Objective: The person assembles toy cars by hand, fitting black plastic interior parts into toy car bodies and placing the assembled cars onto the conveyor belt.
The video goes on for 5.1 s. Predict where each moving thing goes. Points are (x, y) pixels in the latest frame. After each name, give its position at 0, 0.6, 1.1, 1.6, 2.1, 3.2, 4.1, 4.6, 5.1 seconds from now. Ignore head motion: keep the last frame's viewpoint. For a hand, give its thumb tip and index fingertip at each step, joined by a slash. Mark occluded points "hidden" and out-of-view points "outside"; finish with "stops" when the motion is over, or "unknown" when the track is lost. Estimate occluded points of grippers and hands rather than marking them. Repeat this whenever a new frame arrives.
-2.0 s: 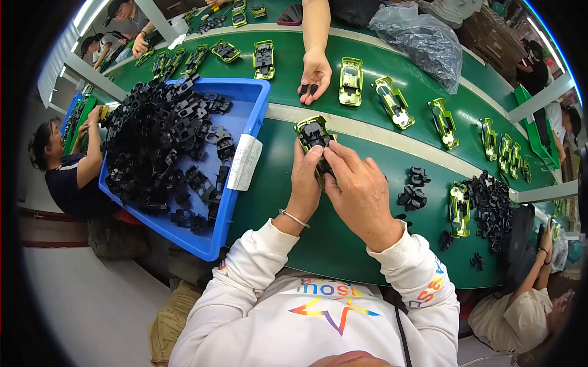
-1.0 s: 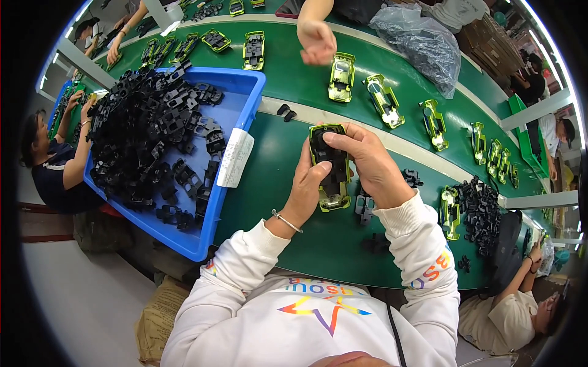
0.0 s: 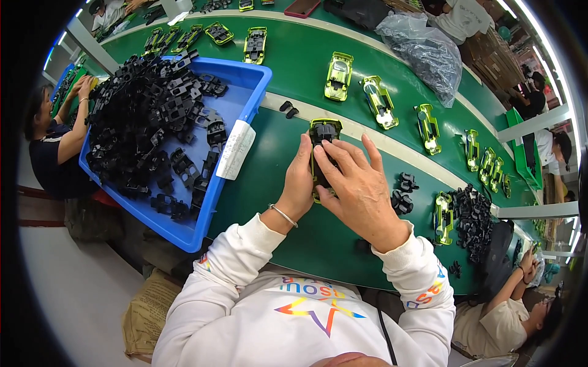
lime green toy car body: (326, 160) (333, 163) (312, 151) (292, 132) (317, 151) (321, 151) (327, 156) (331, 158) (331, 159)
black plastic car interior: (324, 151) (332, 156) (312, 144) (290, 127) (316, 146) (319, 147) (326, 150) (330, 152) (330, 153)
pair of small black plastic pieces: (289, 109) (289, 109) (289, 109) (345, 121) (329, 146) hidden hidden hidden hidden
left hand: (301, 137)/(332, 138) (334, 153)/(340, 134) (314, 142)/(327, 122) (274, 121)/(289, 103) (299, 135)/(316, 118) (305, 134)/(320, 123) (313, 137)/(330, 128) (326, 152)/(337, 132) (325, 162)/(325, 127)
right hand: (325, 189)/(318, 151) (338, 179)/(342, 138) (302, 119)/(286, 100) (343, 130)/(351, 119) (322, 152)/(329, 142) (319, 150)/(326, 142) (347, 161)/(339, 145) (347, 168)/(335, 152) (337, 161)/(339, 145)

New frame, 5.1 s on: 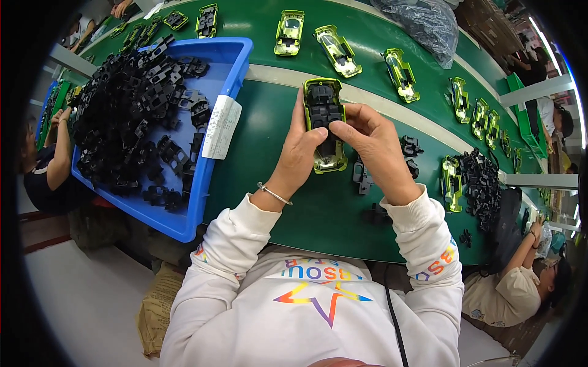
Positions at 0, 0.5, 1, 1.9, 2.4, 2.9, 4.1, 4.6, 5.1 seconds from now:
lime green toy car body: (325, 125) (328, 118) (237, 13) (231, 16) stops
black plastic car interior: (324, 117) (328, 110) (238, 12) (231, 15) stops
lime green toy car body: (289, 33) (289, 33) (289, 33) (315, 33) (446, 121) (337, 142) (343, 120) (337, 115) (331, 110)
black plastic car interior: (362, 174) (362, 174) (362, 174) (362, 174) (362, 174) (376, 153) (330, 119) (321, 114) (319, 112)
left hand: (320, 129)/(317, 92) (318, 121)/(320, 90) (233, 13)/(226, 14) (281, 30)/(265, 28) (309, 64)/(299, 49) (282, 98)/(306, 92) (298, 111)/(326, 98) (293, 113)/(323, 98) (290, 112)/(320, 95)
right hand: (333, 126)/(334, 110) (332, 116)/(332, 104) (384, 134)/(377, 122) (394, 177)/(392, 166) (373, 200)/(381, 178) (378, 176)/(370, 152) (332, 150)/(340, 106) (331, 145)/(337, 117) (330, 142)/(343, 112)

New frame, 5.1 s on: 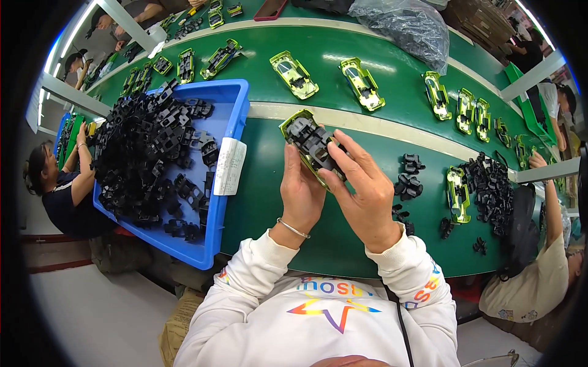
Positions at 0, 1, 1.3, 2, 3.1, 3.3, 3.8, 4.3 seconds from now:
lime green toy car body: (312, 149) (316, 146) (321, 150) (340, 171) (323, 164) (319, 164) (326, 161) (328, 162)
black plastic car interior: (312, 145) (314, 142) (318, 144) (339, 165) (324, 159) (319, 159) (323, 156) (324, 156)
small black plastic piece: hidden hidden hidden hidden (388, 188) (362, 189) (336, 168) hidden
left hand: (287, 148)/(314, 128) (290, 148)/(314, 130) (305, 151)/(318, 129) (335, 167)/(336, 142) (320, 155)/(326, 144) (313, 153)/(321, 141) (314, 155)/(320, 137) (315, 155)/(326, 137)
right hand: (325, 172)/(332, 144) (333, 176)/(325, 151) (338, 180)/(331, 156) (334, 133)/(334, 125) (392, 192)/(395, 189) (373, 194)/(373, 191) (351, 174)/(344, 163) (345, 178)/(334, 163)

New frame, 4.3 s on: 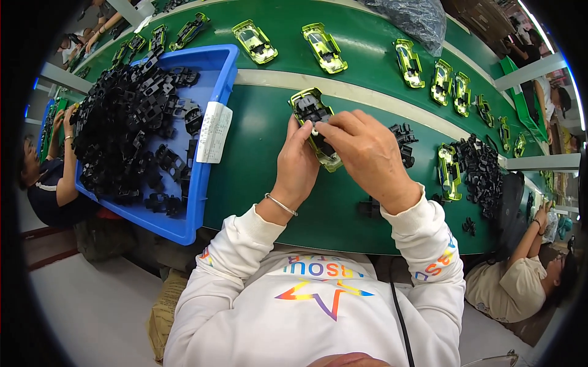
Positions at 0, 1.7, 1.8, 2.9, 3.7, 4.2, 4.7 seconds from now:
lime green toy car body: (318, 129) (332, 139) (331, 138) (334, 144) (335, 143) (337, 145) (340, 147)
black plastic car interior: (315, 121) (331, 130) (330, 130) (334, 137) (334, 136) (337, 139) (340, 141)
left hand: (304, 121)/(316, 104) (328, 133)/(330, 112) (327, 133)/(329, 112) (328, 150)/(323, 111) (330, 142)/(333, 120) (335, 144)/(339, 125) (338, 147)/(338, 119)
right hand: (336, 145)/(325, 130) (346, 138)/(343, 119) (345, 139)/(342, 119) (355, 154)/(350, 140) (353, 151)/(357, 149) (360, 157)/(355, 145) (353, 152)/(354, 134)

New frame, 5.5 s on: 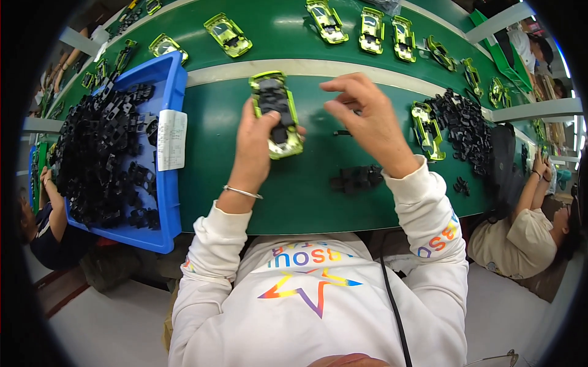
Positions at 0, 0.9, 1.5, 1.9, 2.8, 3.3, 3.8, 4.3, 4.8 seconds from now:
lime green toy car body: (277, 115) (252, 101) (257, 105) (249, 104) (252, 99) (253, 98) (262, 103) (253, 100) (256, 103)
black plastic car interior: (275, 107) (247, 97) (261, 106) (250, 103) (248, 95) (249, 93) (259, 98) (251, 97) (253, 96)
small black plastic piece: (342, 133) (299, 128) (287, 119) (281, 120) hidden hidden hidden hidden hidden
left hand: (275, 115)/(276, 96) (268, 113)/(243, 83) (278, 125)/(237, 85) (268, 120)/(229, 88) (264, 113)/(242, 78) (264, 111)/(250, 82) (269, 114)/(260, 85) (262, 110)/(253, 84) (264, 111)/(252, 84)
right hand: (330, 112)/(326, 97) (305, 123)/(305, 121) (289, 118)/(300, 110) (287, 118)/(297, 108) (305, 132)/(294, 125) (289, 137)/(294, 133) (303, 137)/(303, 135) (288, 140)/(286, 137) (305, 137)/(290, 130)

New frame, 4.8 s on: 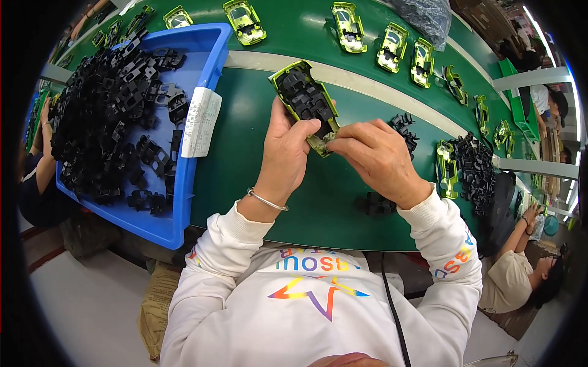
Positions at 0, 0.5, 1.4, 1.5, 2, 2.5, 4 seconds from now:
lime green toy car body: (306, 107) (308, 108) (310, 110) (312, 110) (313, 110) (313, 112) (322, 78)
black plastic car interior: (304, 99) (306, 100) (310, 103) (311, 103) (312, 103) (312, 104) (319, 72)
right hand: (346, 154)/(336, 145) (348, 154)/(345, 149) (344, 152)/(343, 149) (346, 154)/(345, 151) (341, 154)/(342, 153) (340, 156)/(337, 150) (349, 107)/(350, 86)

